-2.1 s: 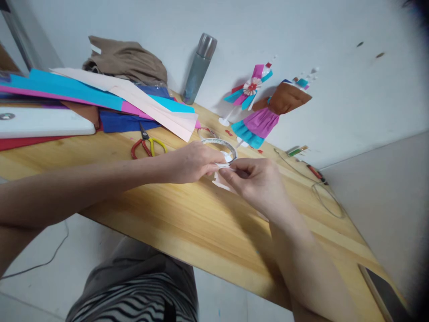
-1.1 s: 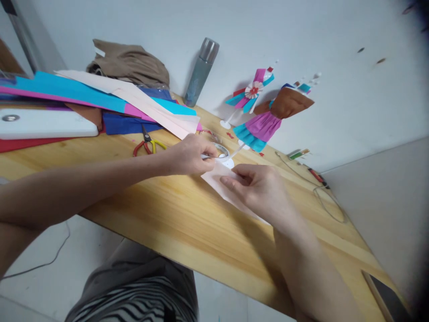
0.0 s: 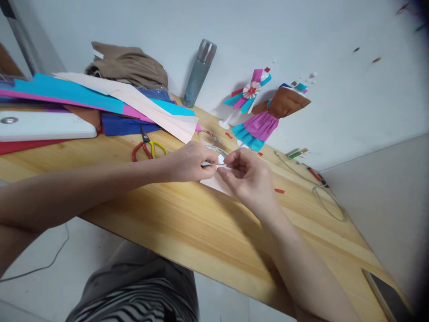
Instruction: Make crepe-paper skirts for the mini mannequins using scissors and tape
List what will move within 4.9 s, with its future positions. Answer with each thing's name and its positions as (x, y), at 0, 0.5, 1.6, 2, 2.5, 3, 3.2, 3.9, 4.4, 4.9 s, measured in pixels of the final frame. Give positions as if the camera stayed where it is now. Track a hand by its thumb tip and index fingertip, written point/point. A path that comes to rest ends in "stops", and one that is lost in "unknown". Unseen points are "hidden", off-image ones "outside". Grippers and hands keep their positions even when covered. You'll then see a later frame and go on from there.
pale pink crepe-paper strip: (217, 182) (233, 166) (219, 182) (216, 176) (221, 174) (221, 174) (220, 175) stops
roll of white tape: (213, 155) (223, 144) (215, 155) (214, 152) (216, 149) stops
left hand: (210, 166)/(208, 174) (224, 147)/(219, 142) (218, 167)/(205, 171) (212, 162)/(202, 170) (212, 158)/(202, 167) (218, 159)/(207, 168) (218, 160)/(209, 169) (219, 162)/(211, 170) (216, 164)/(205, 171) (214, 160)/(202, 166)
right hand: (221, 169)/(224, 167) (232, 154)/(234, 161) (220, 167)/(219, 169) (220, 164)/(221, 157) (228, 163)/(233, 168) (227, 167)/(226, 170) (226, 168)/(225, 172) (226, 164)/(233, 172) (225, 165)/(237, 175) (227, 169)/(225, 172)

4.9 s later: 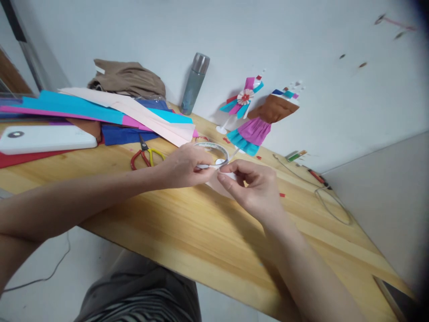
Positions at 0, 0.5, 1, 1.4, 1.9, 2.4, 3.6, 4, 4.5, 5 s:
pale pink crepe-paper strip: (216, 183) (219, 184) (214, 184) (216, 177) (209, 172) (210, 170) (220, 183) (216, 184) (219, 183) (220, 184)
roll of white tape: (212, 155) (213, 156) (211, 157) (209, 162) (191, 169) (193, 162) (213, 151) (214, 154) stops
left hand: (208, 166)/(197, 173) (211, 167)/(198, 175) (217, 173)/(201, 178) (213, 166)/(196, 176) (210, 161)/(192, 168) (211, 156)/(190, 165) (212, 168)/(203, 172) (216, 170)/(203, 174) stops
right hand: (221, 175)/(219, 178) (221, 171)/(229, 178) (215, 172)/(225, 167) (228, 166)/(228, 159) (220, 178)/(215, 180) (225, 179)/(218, 182) (223, 177)/(225, 182) (223, 176)/(220, 181) (223, 173)/(232, 180) (224, 172)/(235, 180)

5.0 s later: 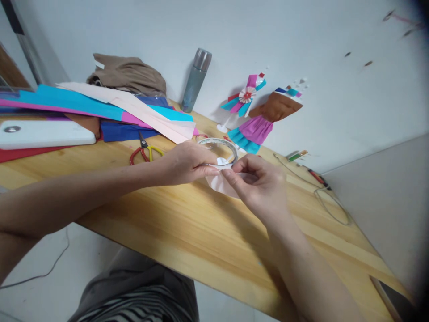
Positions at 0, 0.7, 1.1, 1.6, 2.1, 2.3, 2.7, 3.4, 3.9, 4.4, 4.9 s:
pale pink crepe-paper strip: (220, 182) (219, 182) (216, 184) (219, 183) (215, 184) (223, 168) (218, 163) (219, 168) (221, 162) (218, 172) (209, 183)
roll of white tape: (218, 152) (215, 152) (214, 153) (215, 154) (214, 150) (225, 144) (223, 142) (226, 140) (227, 140) (219, 144) (207, 156)
left hand: (216, 170)/(206, 174) (209, 168)/(198, 173) (210, 167)/(197, 172) (207, 169)/(199, 175) (212, 174)/(214, 171) (220, 149)/(216, 128) (221, 173)/(219, 174) (217, 172)/(208, 174) (220, 169)/(214, 168) (215, 157)/(205, 142) (210, 170)/(208, 173)
right hand: (224, 170)/(235, 178) (227, 170)/(232, 177) (225, 174)/(224, 178) (225, 170)/(234, 177) (222, 173)/(220, 172) (230, 161)/(233, 163) (229, 159)/(231, 160) (226, 159)/(229, 160) (227, 159)/(229, 161) (223, 160)/(224, 162) (213, 171)/(210, 165)

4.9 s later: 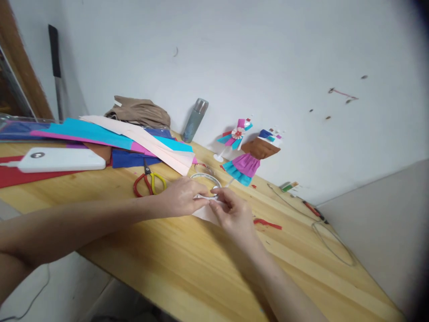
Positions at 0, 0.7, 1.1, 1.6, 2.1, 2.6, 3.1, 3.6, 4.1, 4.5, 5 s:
pale pink crepe-paper strip: (208, 212) (213, 209) (212, 210) (213, 210) (214, 211) (215, 208) (212, 211) (218, 212) (215, 213) (218, 197) (216, 197)
roll of white tape: (206, 186) (214, 187) (212, 185) (213, 184) (213, 182) (213, 183) (211, 181) (213, 182) (211, 181) (219, 176) (219, 175)
left hand: (208, 200)/(206, 202) (210, 195)/(209, 202) (210, 194)/(207, 199) (211, 195)/(207, 198) (212, 198)/(206, 202) (211, 194)/(203, 198) (211, 193)/(203, 198) (213, 195)/(204, 200) (215, 200)/(212, 197) (217, 188)/(219, 186) (211, 207)/(208, 209)
right hand: (212, 200)/(209, 195) (224, 198)/(229, 206) (217, 204)/(216, 207) (220, 200)/(224, 208) (217, 198)/(230, 209) (223, 199)/(229, 208) (220, 202)/(218, 205) (220, 199)/(227, 206) (218, 199)/(217, 196) (223, 190)/(227, 190) (222, 190)/(225, 190)

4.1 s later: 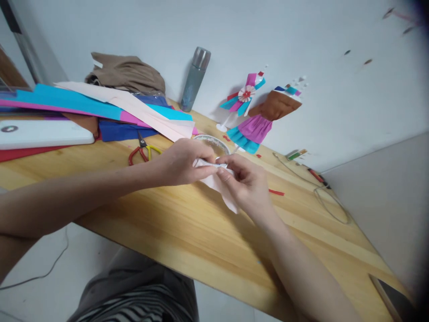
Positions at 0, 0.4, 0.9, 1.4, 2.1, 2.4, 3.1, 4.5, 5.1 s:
pale pink crepe-paper strip: (216, 182) (220, 166) (217, 166) (220, 160) (210, 185) (205, 186) (207, 179) (211, 179) (210, 176)
roll of white tape: (211, 148) (221, 142) (220, 141) (228, 142) (212, 157) (208, 160) (209, 153) stops
left hand: (216, 169)/(213, 166) (218, 155)/(221, 154) (211, 177)/(208, 179) (207, 142)/(206, 159) (214, 167)/(206, 165) (207, 171)/(197, 178) (206, 163)/(197, 171) (210, 167)/(201, 177) (207, 163)/(202, 172)
right hand: (219, 168)/(218, 164) (226, 158)/(230, 157) (225, 158)/(227, 158) (231, 155)/(233, 155) (212, 172)/(209, 171) (210, 172)/(207, 169) (219, 170)/(219, 177) (217, 169)/(229, 173) (221, 171)/(224, 177)

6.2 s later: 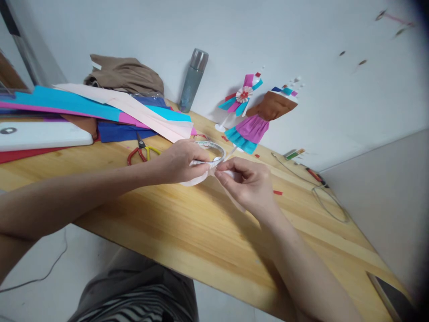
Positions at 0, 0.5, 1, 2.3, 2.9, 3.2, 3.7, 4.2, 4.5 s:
pale pink crepe-paper strip: (210, 175) (211, 174) (213, 180) (213, 164) (202, 181) (203, 175) stops
roll of white tape: (210, 154) (211, 155) (211, 157) (219, 144) (206, 157) stops
left hand: (206, 163)/(201, 172) (208, 164)/(203, 173) (212, 167)/(214, 157) (203, 202)/(176, 202) (203, 164)/(191, 172) (203, 159)/(191, 169) stops
right hand: (218, 171)/(217, 176) (220, 168)/(227, 175) (215, 169)/(217, 170) (223, 159)/(225, 164) (212, 172)/(210, 167) (216, 169)/(219, 164) (215, 171)/(216, 177) stops

